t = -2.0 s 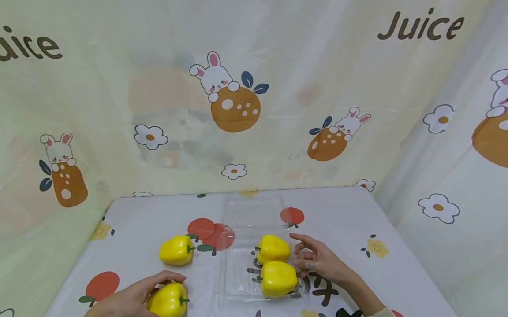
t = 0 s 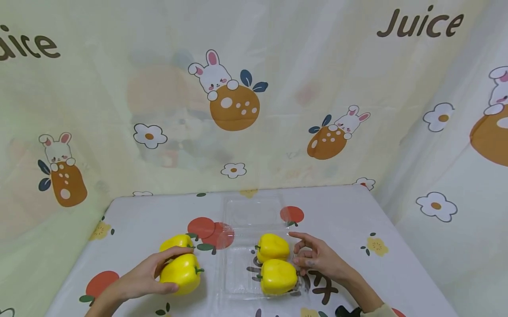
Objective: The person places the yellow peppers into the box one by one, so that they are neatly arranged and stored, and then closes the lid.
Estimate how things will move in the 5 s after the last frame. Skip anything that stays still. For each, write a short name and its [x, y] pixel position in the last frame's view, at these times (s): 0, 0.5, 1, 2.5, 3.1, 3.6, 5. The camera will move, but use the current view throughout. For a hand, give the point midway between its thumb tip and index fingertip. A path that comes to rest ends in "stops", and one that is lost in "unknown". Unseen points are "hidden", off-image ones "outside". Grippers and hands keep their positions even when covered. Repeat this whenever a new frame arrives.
yellow bell pepper: [181, 275] [197, 268] [209, 265] [233, 270] [235, 272] [238, 274] [239, 276]
left hand: [197, 263] [213, 257] [226, 255] [248, 258] [251, 262] [255, 265] [257, 268]

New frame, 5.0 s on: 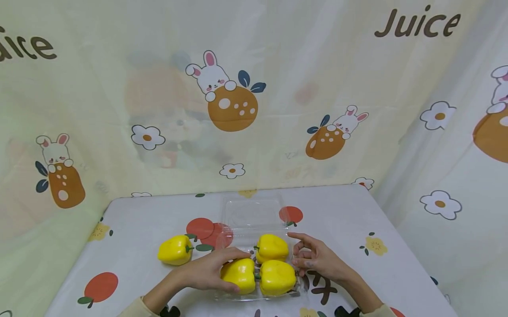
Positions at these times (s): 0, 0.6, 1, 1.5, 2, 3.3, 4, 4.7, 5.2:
left hand: [255, 269] [255, 269] [255, 271] [256, 271] [255, 270] [222, 243] [200, 234] [194, 233] [195, 238]

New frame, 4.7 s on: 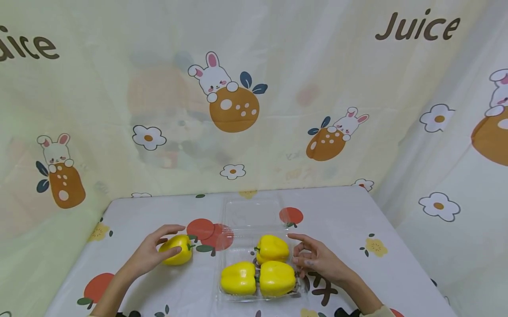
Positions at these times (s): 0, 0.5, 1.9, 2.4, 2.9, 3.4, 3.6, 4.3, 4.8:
yellow bell pepper: [175, 250] [175, 250] [177, 251] [179, 250] [185, 247] [192, 245] [196, 244] [208, 244] [216, 242]
left hand: [195, 234] [195, 239] [196, 242] [197, 240] [201, 238] [208, 237] [212, 236] [225, 235] [231, 234]

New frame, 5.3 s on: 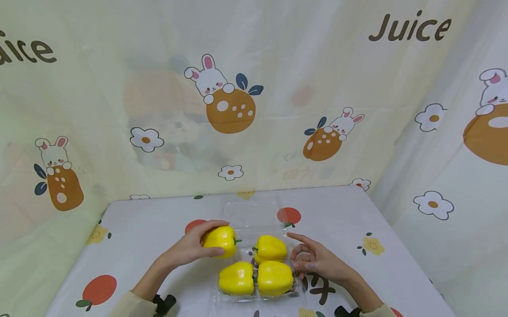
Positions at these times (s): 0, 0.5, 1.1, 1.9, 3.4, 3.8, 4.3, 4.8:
yellow bell pepper: [220, 242] [229, 244] [234, 246] [236, 248] stops
left hand: [238, 234] [246, 235] [252, 238] [252, 240] [253, 244] [252, 244] [252, 243] [246, 235]

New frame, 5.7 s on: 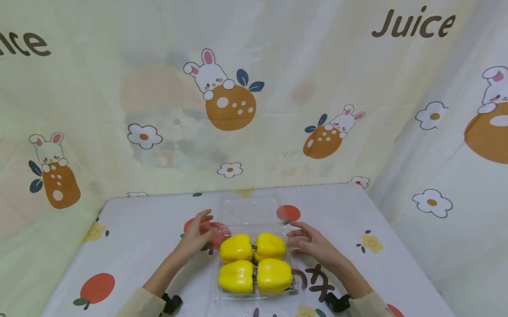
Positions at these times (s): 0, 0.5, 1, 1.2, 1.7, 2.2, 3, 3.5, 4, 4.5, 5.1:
left hand: [225, 218] [223, 216] [227, 220] [227, 221] [227, 220] [227, 220] [227, 222] [228, 225] [229, 227] [229, 231] [227, 232]
right hand: [297, 230] [293, 220] [293, 218] [293, 218] [293, 218] [294, 221] [296, 226] [297, 232] [297, 233] [297, 234] [301, 227]

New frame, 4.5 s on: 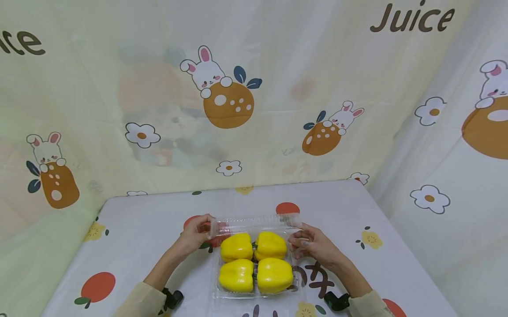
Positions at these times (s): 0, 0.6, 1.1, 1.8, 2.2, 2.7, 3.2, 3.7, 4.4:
clear plastic clamshell box: [255, 256] [255, 260] [255, 260] [255, 260] [255, 261] [254, 260] [253, 250] [252, 246] [252, 246]
left hand: [228, 228] [227, 229] [226, 229] [227, 231] [225, 243] [225, 252] [224, 245] [225, 250] [227, 260]
right hand: [296, 231] [300, 224] [302, 229] [303, 231] [304, 239] [302, 245] [300, 240] [299, 248] [297, 253]

